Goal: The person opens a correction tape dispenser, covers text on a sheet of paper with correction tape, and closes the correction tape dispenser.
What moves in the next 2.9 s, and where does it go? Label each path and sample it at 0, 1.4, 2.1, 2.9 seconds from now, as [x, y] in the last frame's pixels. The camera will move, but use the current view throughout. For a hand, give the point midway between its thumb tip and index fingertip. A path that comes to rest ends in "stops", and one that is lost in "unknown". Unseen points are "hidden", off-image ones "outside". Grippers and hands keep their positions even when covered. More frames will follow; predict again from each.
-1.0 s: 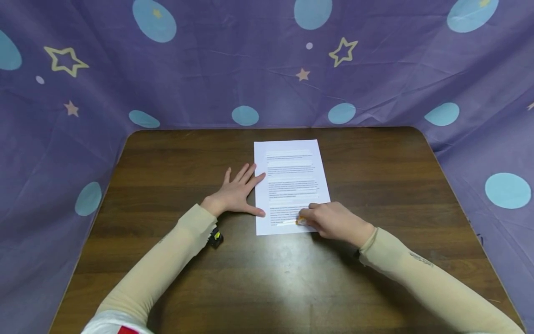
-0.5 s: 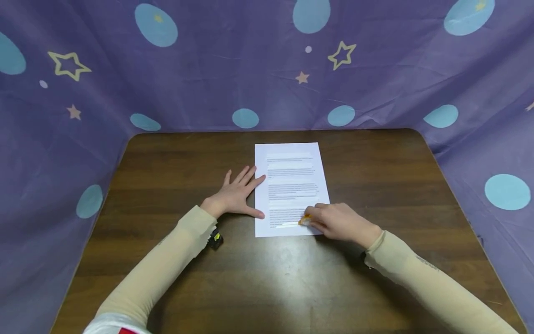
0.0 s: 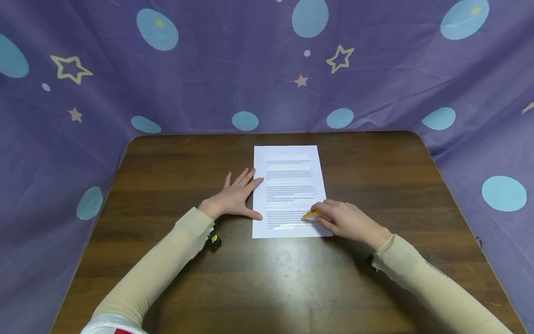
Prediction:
orange and clear correction tape dispenser: [314, 214] [293, 194] [297, 199] [313, 190]
left hand: [257, 197] [278, 204] [277, 203] [272, 214]
right hand: [308, 217] [284, 198] [288, 202] [304, 191]

